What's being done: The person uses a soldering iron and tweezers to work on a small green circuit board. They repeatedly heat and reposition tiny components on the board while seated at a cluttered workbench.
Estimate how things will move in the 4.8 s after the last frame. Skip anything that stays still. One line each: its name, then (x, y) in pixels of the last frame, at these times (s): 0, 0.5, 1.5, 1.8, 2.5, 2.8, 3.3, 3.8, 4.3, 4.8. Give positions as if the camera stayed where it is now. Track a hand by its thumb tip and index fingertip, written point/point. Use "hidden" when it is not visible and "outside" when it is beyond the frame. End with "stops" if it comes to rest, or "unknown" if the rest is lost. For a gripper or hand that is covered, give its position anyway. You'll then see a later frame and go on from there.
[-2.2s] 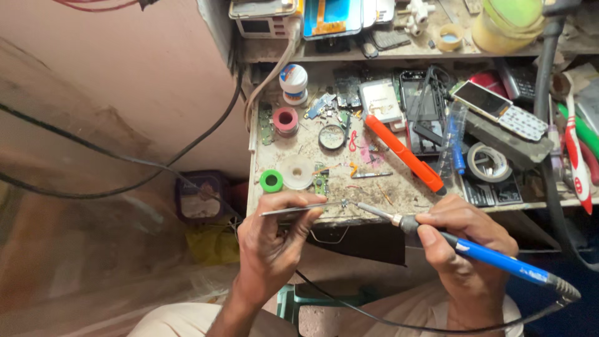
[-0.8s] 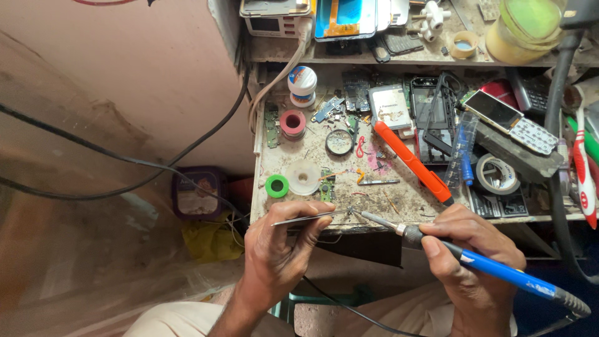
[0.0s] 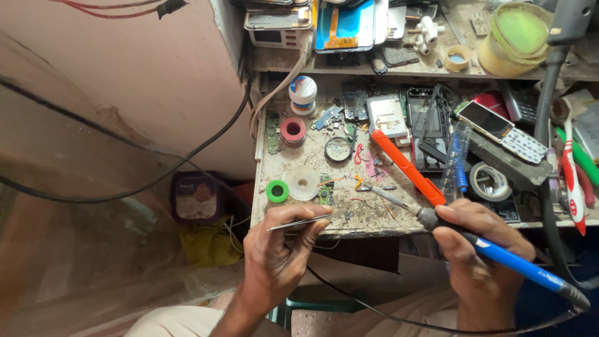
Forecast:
blue soldering iron: (473, 241) (461, 240) (437, 194) (444, 199) stops
metal tweezers: (302, 222) (281, 172) (294, 169) (308, 153) stops
orange utility knife: (408, 168) (383, 188) (404, 181) stops
left hand: (324, 223)/(308, 214) (305, 174)/(289, 161) (313, 169)/(297, 158) (327, 156)/(313, 144) stops
right hand: (444, 232)/(446, 211) (430, 233)/(446, 204) (405, 189)/(428, 179) (401, 194)/(434, 185) stops

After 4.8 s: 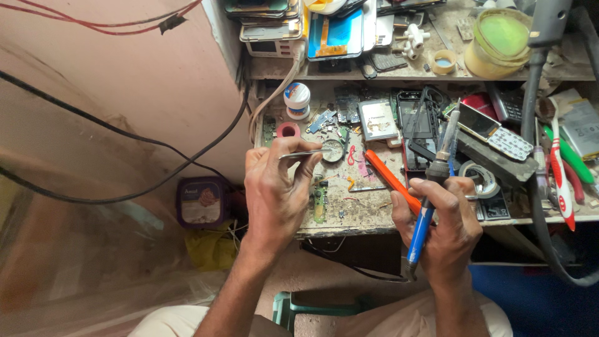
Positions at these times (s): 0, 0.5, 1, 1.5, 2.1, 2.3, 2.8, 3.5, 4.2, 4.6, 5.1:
blue soldering iron: (431, 195) (436, 195) (426, 270) (430, 276) (428, 275) (427, 275) (429, 272) (434, 271) (435, 260) (445, 260) (421, 292)
metal tweezers: (303, 154) (285, 220) (303, 228) (302, 228) (304, 229) (304, 230) stops
orange utility knife: (393, 182) (393, 184) (395, 185) (391, 189) (381, 189) stops
left hand: (320, 155)/(308, 146) (314, 209)/(297, 203) (322, 225)/(307, 218) (321, 225)/(306, 218) (323, 226)/(306, 220) (321, 226)/(306, 221) stops
right hand: (392, 193)/(420, 183) (401, 191)/(423, 183) (406, 260)/(407, 225) (405, 255)/(410, 245) (402, 252)/(406, 243) (401, 252)/(406, 243) (404, 252)/(407, 241) (404, 253)/(414, 238) (403, 248)/(407, 232) (411, 247)/(418, 226) (402, 286)/(415, 268)

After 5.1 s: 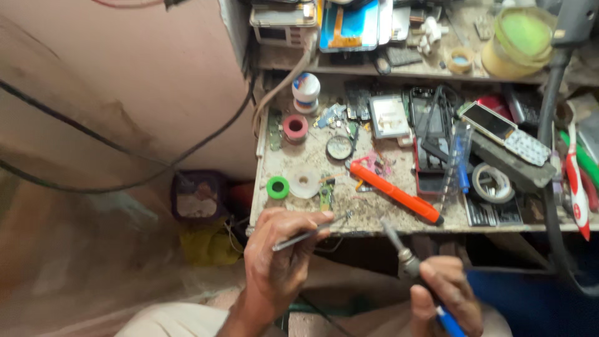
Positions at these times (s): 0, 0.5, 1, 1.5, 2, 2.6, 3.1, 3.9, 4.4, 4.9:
blue soldering iron: (431, 298) (483, 257) (465, 227) (460, 226) (461, 226) (464, 226) (464, 225) (468, 230) (472, 244) (427, 192)
metal tweezers: (309, 234) (307, 232) (306, 231) (305, 231) (305, 231) (306, 230) (303, 229) (297, 230) (293, 231) (267, 232)
orange utility knife: (396, 193) (396, 193) (396, 193) (396, 193) (396, 193) (396, 193) (396, 193) (396, 193) (390, 188) (393, 178)
left hand: (325, 227)/(311, 221) (323, 228)/(312, 222) (322, 227)/(312, 219) (323, 227)/(312, 218) (324, 227)/(313, 219) (324, 227)/(313, 219) (323, 226)/(307, 218) (322, 223)/(305, 215) (321, 224)/(300, 215) (300, 222)/(280, 211)
right hand: (411, 292)/(425, 272) (447, 240)/(448, 221) (431, 212)/(421, 213) (426, 207)/(418, 212) (428, 206)/(419, 213) (429, 208)/(420, 212) (430, 207)/(420, 212) (435, 210)/(426, 214) (430, 215)/(443, 195) (404, 192)/(408, 181)

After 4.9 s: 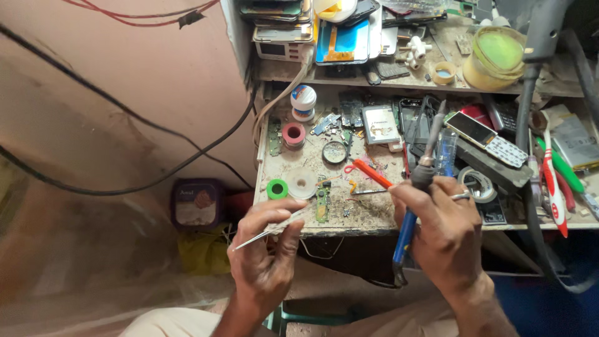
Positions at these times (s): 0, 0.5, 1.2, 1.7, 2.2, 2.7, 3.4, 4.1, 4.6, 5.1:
blue soldering iron: (416, 195) (395, 169) (399, 167) (396, 168) (405, 170) (461, 242) (444, 250) (443, 247) (446, 212) (481, 264)
metal tweezers: (271, 230) (303, 161) (311, 161) (305, 160) (308, 160) (305, 226) (315, 231) stops
orange utility knife: (386, 183) (370, 166) (367, 168) (367, 168) (371, 170) (409, 221) (400, 232) (399, 232) (407, 185) (397, 191)
left hand: (301, 222)/(284, 210) (315, 162)/(310, 146) (320, 166)/(319, 151) (315, 164)/(310, 149) (319, 164)/(312, 151) (331, 210)/(324, 202) (332, 227)/(329, 217) stops
right hand: (396, 196)/(399, 184) (387, 179)/(382, 167) (379, 173)/(388, 165) (378, 174)/(385, 165) (380, 172)/(395, 167) (424, 237)/(448, 229) (416, 251)/(430, 239) (418, 251)/(428, 234) (414, 203)/(431, 196) (460, 270)/(471, 223)

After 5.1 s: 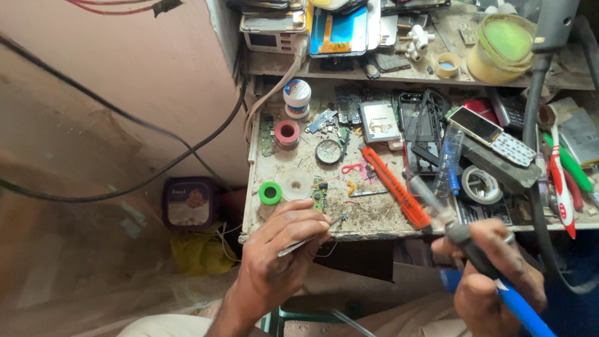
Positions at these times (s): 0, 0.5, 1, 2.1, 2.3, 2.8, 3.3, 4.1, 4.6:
blue soldering iron: (489, 273) (453, 271) (450, 269) (451, 268) (450, 269) (462, 264) (477, 263) (385, 217) (387, 208)
metal tweezers: (309, 238) (309, 240) (309, 239) (309, 240) (310, 240) (308, 238) (297, 237) (267, 193) (347, 163)
tiny metal component: (344, 216) (346, 218) (345, 217) (346, 217) (347, 218) (347, 219) (355, 222) hidden hidden
left hand: (328, 232)/(323, 224) (329, 234)/(323, 226) (329, 234)/(323, 226) (328, 236)/(323, 225) (328, 236)/(324, 227) (328, 235)/(323, 226) (325, 234)/(316, 225) (289, 215)/(282, 179) (348, 195)/(339, 146)
right hand: (465, 280)/(477, 228) (422, 260)/(426, 238) (418, 258)/(422, 238) (421, 259)/(424, 237) (420, 259)/(423, 238) (432, 256)/(431, 234) (456, 258)/(449, 234) (357, 220)/(368, 207) (370, 210)/(377, 195)

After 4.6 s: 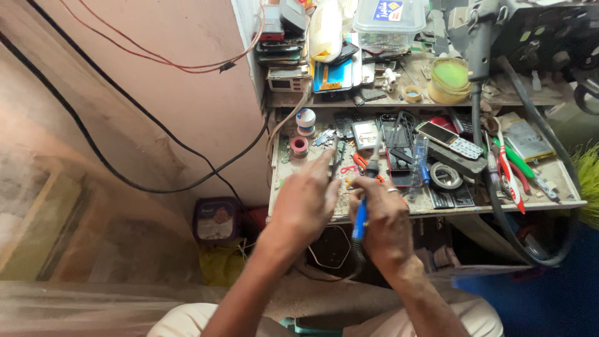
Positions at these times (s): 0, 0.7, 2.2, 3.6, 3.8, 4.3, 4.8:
blue soldering iron: (366, 192) (446, 206) (361, 197) (351, 197) (350, 197) (350, 195) (356, 186)
metal tweezers: (335, 159) (362, 178) (362, 178) (362, 178) (362, 178) (362, 178) hidden
small green circuit board: (321, 196) (321, 197) (313, 193) (308, 195) stops
left hand: (337, 182)/(329, 147) (330, 205)/(309, 204) (314, 210)/(316, 202) (309, 213)/(311, 203) (309, 212)/(311, 202) (307, 211)/(310, 203) (309, 213)/(312, 208)
right hand: (355, 195)/(357, 181) (409, 204)/(430, 200) (330, 201)/(351, 188) (318, 199)/(344, 184) (317, 199)/(341, 185) (322, 197)/(343, 182) (329, 191)/(345, 177)

